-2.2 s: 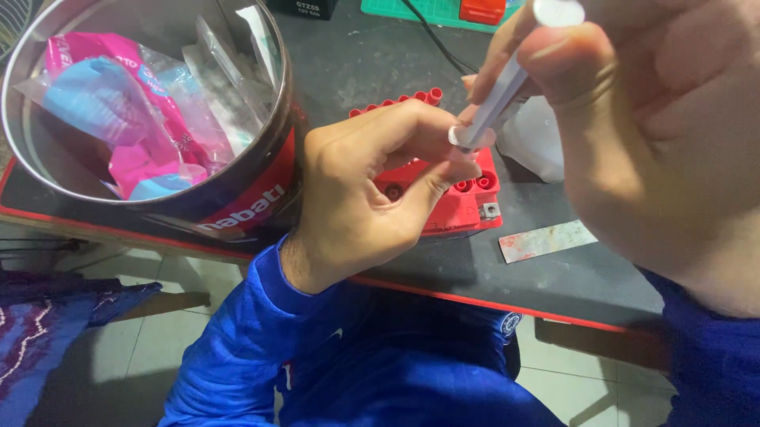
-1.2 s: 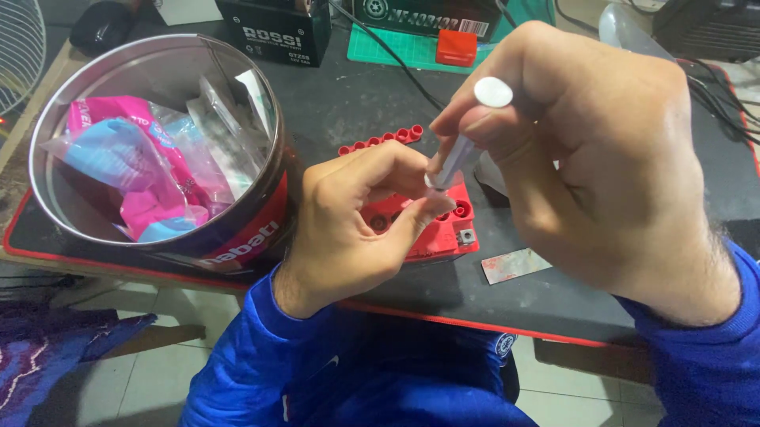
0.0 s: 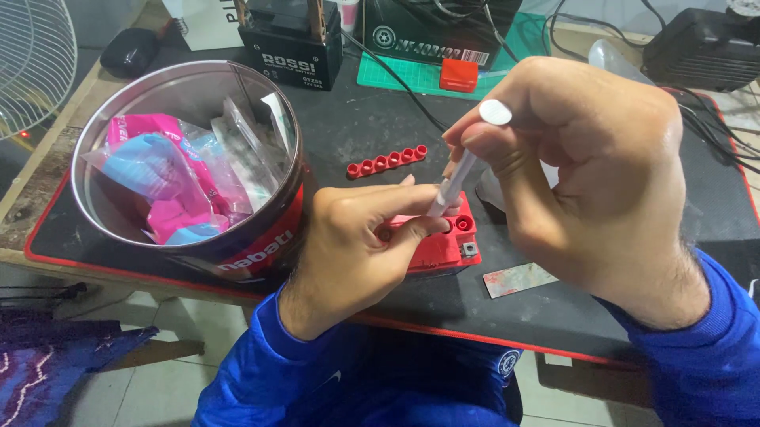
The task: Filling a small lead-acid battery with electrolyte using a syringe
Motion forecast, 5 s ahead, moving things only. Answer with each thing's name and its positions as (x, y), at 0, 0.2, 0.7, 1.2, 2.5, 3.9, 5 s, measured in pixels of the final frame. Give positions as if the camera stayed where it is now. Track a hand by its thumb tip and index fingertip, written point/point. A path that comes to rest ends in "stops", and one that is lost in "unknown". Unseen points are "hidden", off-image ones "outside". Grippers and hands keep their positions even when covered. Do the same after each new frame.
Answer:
left hand: (433, 216)/(448, 201) (444, 216)/(440, 210) (444, 214)/(435, 218) (443, 213)/(431, 161) (462, 214)/(442, 199) (457, 213)/(430, 212) (445, 211)/(444, 203)
right hand: (475, 113)/(483, 142) (478, 127)/(481, 142) (469, 124)/(480, 150) (472, 108)/(489, 139) (473, 112)/(490, 140) (472, 129)/(468, 155) (462, 131)/(448, 160)

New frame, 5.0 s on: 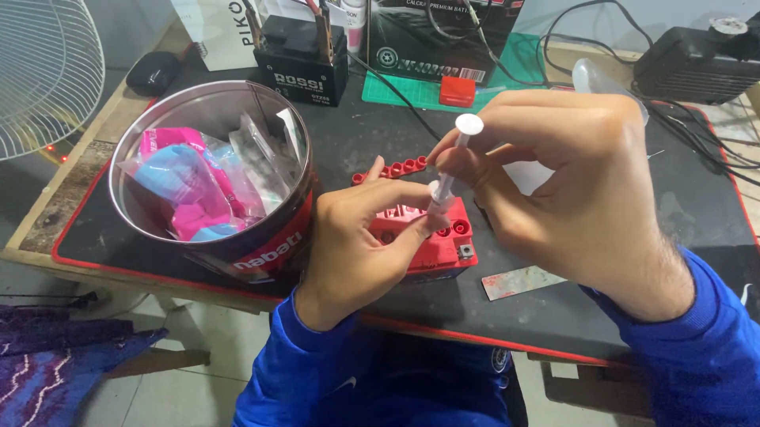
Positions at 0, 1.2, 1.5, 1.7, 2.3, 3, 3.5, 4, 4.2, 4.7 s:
clear plastic syringe with white plunger: (444, 185) (443, 123) (309, 125) (244, 132) (237, 131) (222, 145) (214, 149) (219, 154) (221, 162) (230, 151)
left hand: (440, 214)/(438, 206) (71, 350)/(90, 301) (139, 256)/(121, 215) (172, 199)/(168, 178) (251, 187)/(219, 101) (238, 193)/(227, 137) (239, 186)/(221, 155) (248, 188)/(224, 147) (247, 190)/(209, 160) (253, 195)/(221, 140)
right hand: (450, 140)/(438, 165) (481, 100)/(516, 125) (337, 84)/(397, 123) (230, 115)/(319, 157) unknown

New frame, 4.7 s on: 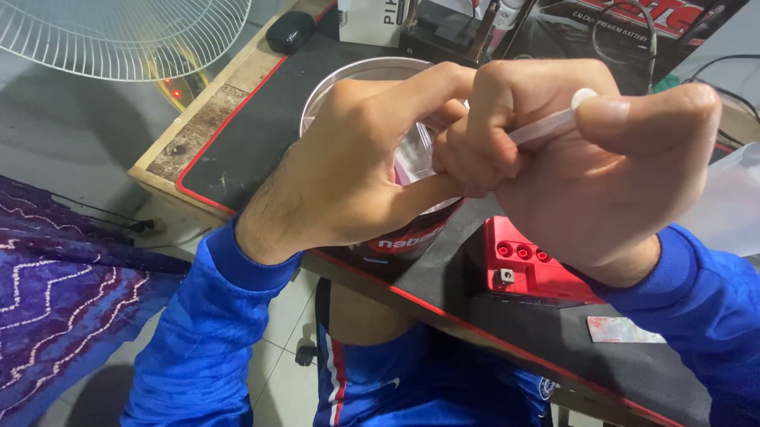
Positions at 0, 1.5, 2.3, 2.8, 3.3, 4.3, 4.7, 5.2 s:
clear plastic syringe with white plunger: (522, 134) (489, 148) (491, 148) (485, 156) (484, 160) (455, 169) (468, 162) (471, 172)
left hand: (491, 181)/(483, 120) (449, 162)/(476, 150) (457, 169)/(467, 175) (456, 169)/(462, 173) (458, 175)/(475, 171) (462, 188)/(449, 193) (466, 177)/(485, 157) (463, 170)/(476, 173)
right hand: (585, 133)/(514, 166) (755, 53)/(572, 98) unknown

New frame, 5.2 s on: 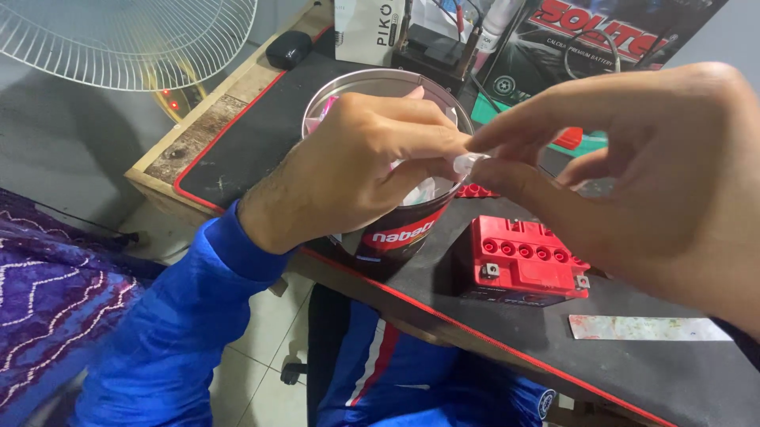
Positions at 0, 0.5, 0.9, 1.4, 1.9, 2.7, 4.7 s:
clear plastic syringe with white plunger: (465, 164) (488, 176) (461, 172) (480, 171) (475, 170) (470, 181) (467, 180)
left hand: (458, 162)/(470, 166) (449, 165)/(471, 166) (456, 176)/(472, 164) (450, 160)/(470, 161) (464, 167)/(476, 161) (455, 170)/(471, 175) (457, 189)/(466, 170)
right hand: (459, 179)/(462, 170) (470, 178)/(472, 181) (474, 177)/(474, 180) unknown

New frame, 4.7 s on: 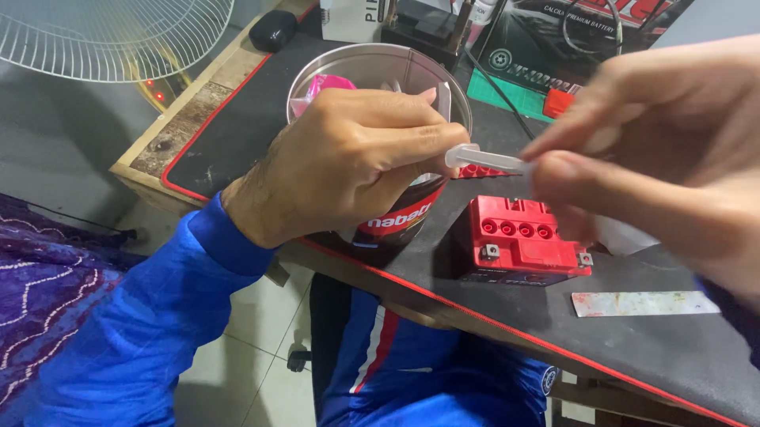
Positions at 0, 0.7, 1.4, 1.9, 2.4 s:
clear plastic syringe with white plunger: (465, 155) (473, 172) (459, 174) (487, 191) (469, 179)
left hand: (455, 166)/(464, 144) (457, 171)/(465, 151) (447, 165)/(459, 157) (444, 159)/(465, 161) (443, 152)/(459, 153)

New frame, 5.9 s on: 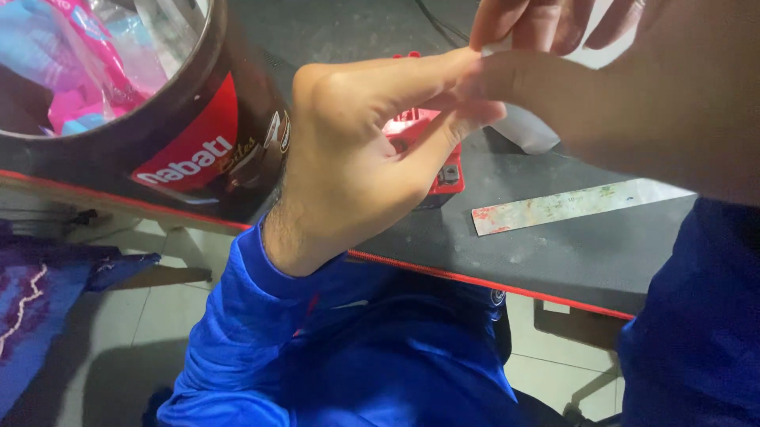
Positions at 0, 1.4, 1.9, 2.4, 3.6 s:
clear plastic syringe with white plunger: (475, 74) (486, 54) (491, 53) (497, 56) (482, 43)
left hand: (484, 100)/(500, 66) (458, 95)/(490, 90) (469, 92)/(495, 84) (467, 97)/(499, 84) (460, 86)/(468, 94)

